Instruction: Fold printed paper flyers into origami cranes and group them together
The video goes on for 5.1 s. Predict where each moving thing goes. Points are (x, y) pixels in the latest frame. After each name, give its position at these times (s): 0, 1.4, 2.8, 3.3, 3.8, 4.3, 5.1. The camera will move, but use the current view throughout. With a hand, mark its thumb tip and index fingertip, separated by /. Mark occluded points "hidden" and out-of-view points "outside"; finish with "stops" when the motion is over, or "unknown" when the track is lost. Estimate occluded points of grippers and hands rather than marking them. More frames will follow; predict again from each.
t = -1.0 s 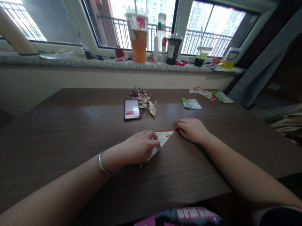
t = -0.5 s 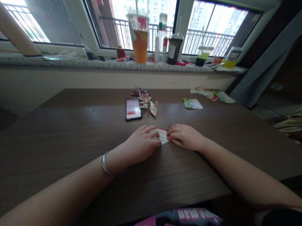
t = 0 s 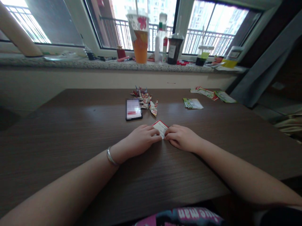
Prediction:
left hand: (155, 141)/(163, 140) (146, 138)/(156, 136) (133, 135)/(134, 140) (151, 135)/(154, 134) (153, 134)/(152, 135) (153, 136)/(150, 137) (147, 134)/(146, 135)
right hand: (169, 140)/(165, 141) (174, 134)/(169, 134) (175, 135)/(170, 134) (169, 136)/(168, 133) (165, 134)/(164, 134) (169, 132)/(168, 134) (181, 126)/(180, 126)

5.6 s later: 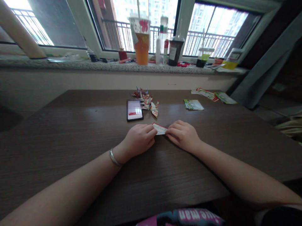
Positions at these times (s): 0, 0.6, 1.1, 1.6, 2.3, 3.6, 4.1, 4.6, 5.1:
printed paper flyer: (160, 129) (163, 128) (165, 127) (160, 142) (163, 134) (162, 134) (163, 132) (166, 130) (167, 134)
left hand: (153, 136)/(154, 136) (148, 134)/(148, 135) (144, 130)/(144, 132) (151, 138)/(159, 129) (155, 142)/(159, 137) (157, 142)/(161, 128) (155, 140)/(156, 120) (155, 138)/(158, 137) (151, 140)/(156, 140)
right hand: (167, 135)/(167, 135) (175, 131)/(174, 132) (179, 132)/(178, 132) (174, 136)/(171, 139) (168, 150)/(166, 130) (169, 139)/(169, 135) (173, 131)/(173, 130) (176, 127)/(177, 127) (180, 133)/(169, 127)

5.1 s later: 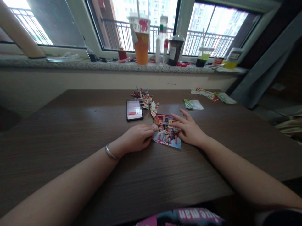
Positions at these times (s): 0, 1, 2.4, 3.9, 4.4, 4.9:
printed paper flyer: (167, 132) (163, 134) (164, 125) stops
left hand: (150, 138)/(156, 138) (153, 147)/(159, 134) (156, 135)/(166, 135) (146, 135)/(144, 133) (147, 130)/(143, 130) (146, 129)/(147, 127)
right hand: (180, 131)/(169, 125) (174, 135)/(170, 136) (167, 132)/(168, 116) (183, 132)/(173, 125) (181, 132)/(172, 124) (178, 130)/(172, 124)

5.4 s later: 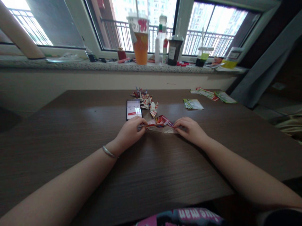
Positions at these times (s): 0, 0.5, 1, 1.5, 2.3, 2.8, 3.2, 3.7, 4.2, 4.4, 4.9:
left hand: (144, 127)/(147, 127) (153, 134)/(156, 134) (155, 142)/(165, 138) (158, 159)/(165, 139) (155, 134)/(152, 136) (151, 131)/(149, 134) (151, 131)/(148, 133) (151, 130)/(149, 133) (148, 133)/(155, 137) (151, 134)/(155, 136) (156, 137)/(156, 137)
right hand: (176, 129)/(174, 129) (173, 136)/(171, 137) (172, 139)/(169, 140) (171, 136)/(170, 137) (170, 139)/(168, 140) (168, 137)/(163, 136) stops

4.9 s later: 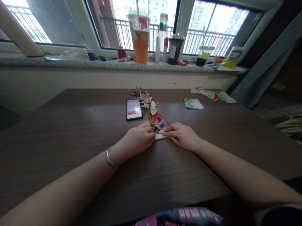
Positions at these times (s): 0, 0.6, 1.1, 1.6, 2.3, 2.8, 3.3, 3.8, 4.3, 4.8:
left hand: (156, 138)/(155, 138) (156, 143)/(157, 138) (157, 146)/(162, 136) (159, 149)/(165, 139) (158, 148)/(165, 141) (157, 146)/(164, 140) (157, 146)/(162, 141) (156, 146)/(162, 142) (156, 146)/(163, 142) (160, 146)/(165, 139)
right hand: (168, 137)/(163, 135) (170, 135)/(168, 136) (170, 135)/(168, 136) (170, 135)/(168, 137) (169, 137)/(166, 137) (167, 140)/(163, 138) (172, 137)/(172, 138) (180, 135)/(180, 136) (177, 132)/(175, 133) (170, 139)/(167, 140)

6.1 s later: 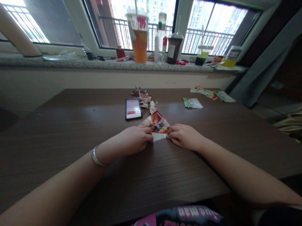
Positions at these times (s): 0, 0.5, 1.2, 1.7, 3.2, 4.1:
printed paper flyer: (158, 127) (158, 128) (158, 127) (160, 127) (162, 136) (164, 127)
left hand: (147, 141)/(152, 145) (141, 144)/(143, 148) (152, 139)/(150, 137) (153, 141)/(156, 137) (158, 158)/(161, 140) (153, 138)/(158, 133)
right hand: (170, 138)/(167, 139) (172, 139)/(169, 139) (171, 138)/(169, 139) (174, 130)/(169, 131) (172, 137)/(166, 134) (172, 145)/(165, 136)

